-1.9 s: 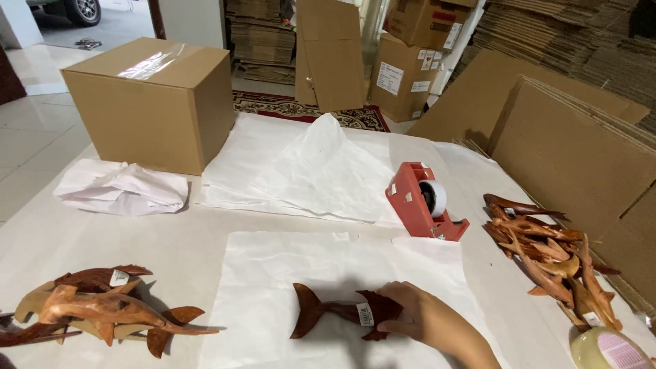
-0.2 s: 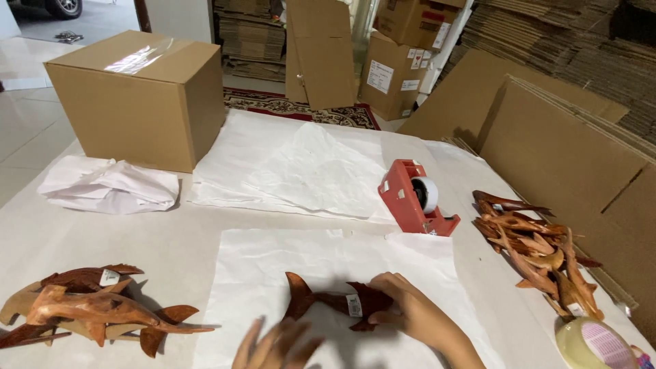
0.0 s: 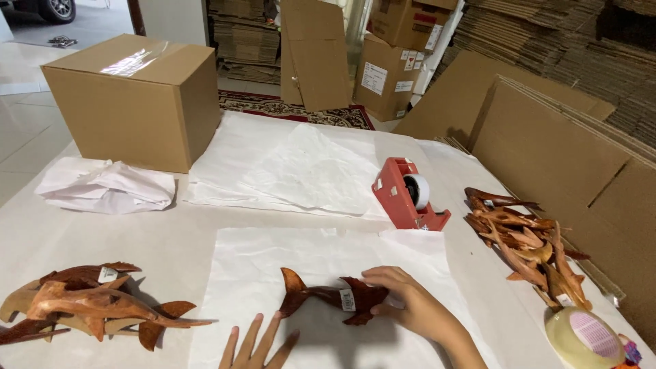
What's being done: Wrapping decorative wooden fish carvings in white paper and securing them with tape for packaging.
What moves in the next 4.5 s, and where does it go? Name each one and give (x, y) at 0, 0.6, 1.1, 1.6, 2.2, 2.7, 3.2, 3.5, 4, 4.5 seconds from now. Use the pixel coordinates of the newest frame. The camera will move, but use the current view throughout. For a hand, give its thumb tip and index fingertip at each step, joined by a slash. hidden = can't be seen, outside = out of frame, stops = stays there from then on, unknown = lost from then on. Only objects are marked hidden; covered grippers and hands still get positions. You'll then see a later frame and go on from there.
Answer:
dark wooden fish carving with barcode label: (336, 297) (337, 312) (335, 325) (335, 325) (335, 325) (334, 326) (337, 340) (337, 340) (337, 340) hidden
white wrapping paper sheet: (336, 292) (336, 292) (336, 292) (336, 292) (336, 292) (336, 292) (336, 292) (336, 292) (335, 300) (334, 265)
left hand: (301, 365)/(296, 332) outside/(293, 348) outside/(287, 345) outside/(289, 355) outside/(286, 357) outside/(293, 355) outside/(289, 357) outside/(285, 341) outside (231, 296)/(230, 294)
right hand: (372, 310)/(360, 282) (383, 361)/(383, 310) outside/(380, 319) outside/(375, 329) outside/(372, 320) (358, 353)/(367, 302) outside/(375, 311) outside outside (455, 290)/(460, 287)

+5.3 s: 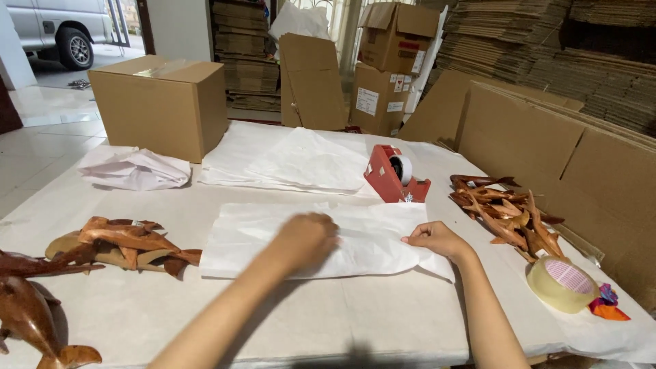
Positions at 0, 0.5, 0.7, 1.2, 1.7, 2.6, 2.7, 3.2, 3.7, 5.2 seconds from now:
white wrapping paper sheet: (328, 242) (324, 241) (327, 241) (318, 230) (328, 247) (329, 253) stops
left hand: (335, 242)/(337, 235) (351, 242)/(349, 237) (352, 241)/(348, 238) (349, 242)/(347, 237) (352, 247)/(340, 256) (206, 237)/(203, 187) (201, 244)/(209, 233) (245, 246)/(256, 234) (351, 265)/(352, 238) (348, 265)/(349, 237)
right hand: (403, 241)/(409, 243) (399, 185)/(400, 180) (349, 223)/(340, 199) (348, 204)/(347, 200) (358, 257)/(351, 247) (365, 261)/(357, 259) (366, 261)/(358, 259) (369, 268)/(359, 263) (413, 255)/(444, 239) (480, 268)/(474, 265)

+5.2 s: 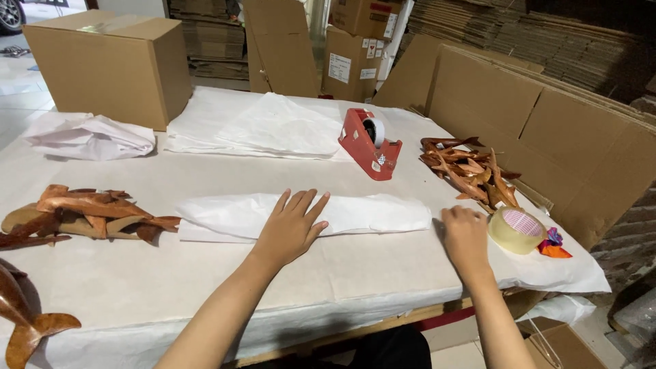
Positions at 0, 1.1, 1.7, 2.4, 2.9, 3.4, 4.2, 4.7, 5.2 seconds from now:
white wrapping paper sheet: (304, 215) (299, 218) (331, 226) (335, 234) (336, 232) (341, 237) (335, 233) stops
left hand: (327, 223)/(327, 198) (325, 227)/(337, 210) (304, 222)/(337, 217) (335, 239)/(336, 218) (328, 224)/(338, 216) (324, 223)/(338, 204) (330, 217)/(338, 203) (331, 225)/(336, 199) (337, 247)/(340, 205)
right hand: (448, 221)/(443, 218) (401, 226)/(394, 219) (394, 350)/(386, 294) (376, 352)/(370, 314) (387, 328)/(370, 305) (426, 289)/(400, 280) (391, 305)/(383, 289) (376, 345)/(354, 321) (390, 325)/(388, 292)

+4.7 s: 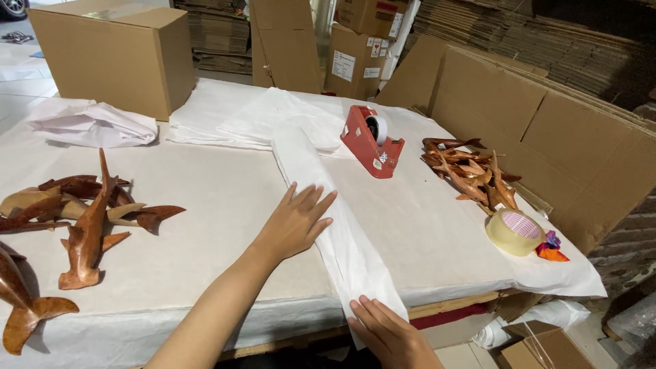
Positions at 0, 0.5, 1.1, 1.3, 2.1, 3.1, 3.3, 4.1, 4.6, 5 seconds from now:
white wrapping paper sheet: (333, 230) (330, 232) (334, 236) (339, 249) (336, 211) (325, 206) (326, 204) (339, 214) (339, 216) (340, 224)
left hand: (330, 222)/(336, 196) (336, 245)/(340, 202) (333, 252)/(342, 211) (332, 252)/(343, 219) (315, 201)/(332, 224) (320, 202)/(321, 180) (338, 227)/(342, 201) (345, 242)/(351, 215) (349, 253)/(365, 224) (348, 254)/(364, 226)
right hand: (371, 344)/(350, 319) (386, 325)/(385, 291) (388, 317)/(361, 264) (383, 284)/(339, 266) (336, 205)/(346, 203) (335, 186)/(323, 184) (341, 177)/(331, 175) (336, 178)/(337, 178) (332, 187)/(335, 183) (337, 186)/(341, 178)

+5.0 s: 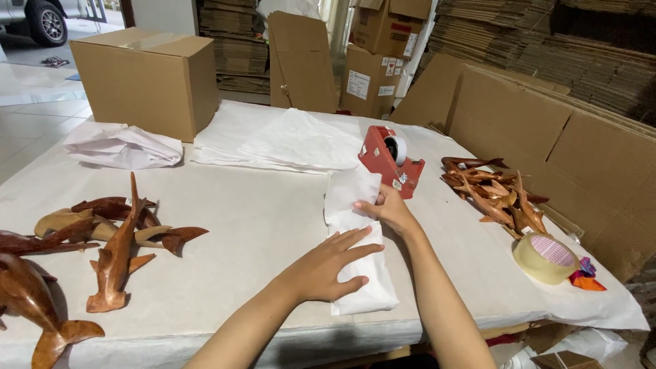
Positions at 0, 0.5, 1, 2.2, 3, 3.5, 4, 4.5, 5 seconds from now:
white wrapping paper sheet: (358, 246) (359, 261) (354, 267) (362, 266) (363, 265) (363, 266) (361, 267) (359, 266) (358, 261)
left hand: (366, 279)/(383, 250) (366, 280)/(381, 247) (373, 267)/(356, 238) (335, 251)/(349, 236) (329, 240)/(344, 237) (334, 243)/(335, 227) (331, 244)/(337, 233) (344, 240)/(353, 233) (345, 245)/(353, 238)
right hand: (354, 206)/(358, 198) (363, 221)/(343, 214) (350, 242)/(342, 227) (364, 253)/(385, 228) (366, 240)/(372, 218) (359, 242)/(356, 241) (358, 246)/(359, 242) (356, 247)/(354, 245) (416, 148)/(421, 162)

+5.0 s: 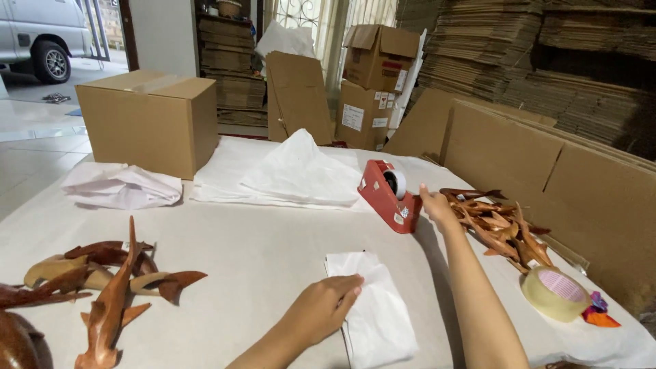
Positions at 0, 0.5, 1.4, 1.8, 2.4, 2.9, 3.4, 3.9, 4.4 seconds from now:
left hand: (357, 290)/(364, 281) (357, 290)/(362, 279) (358, 289)/(363, 277) (355, 285)/(361, 273) stops
right hand: (420, 183)/(424, 196) (409, 186)/(413, 192) (423, 195)/(421, 194) (430, 196)/(413, 205) (440, 180)/(412, 203) (416, 189)/(412, 199) (412, 193)/(411, 197) (407, 197)/(415, 194) (412, 200)/(398, 209)

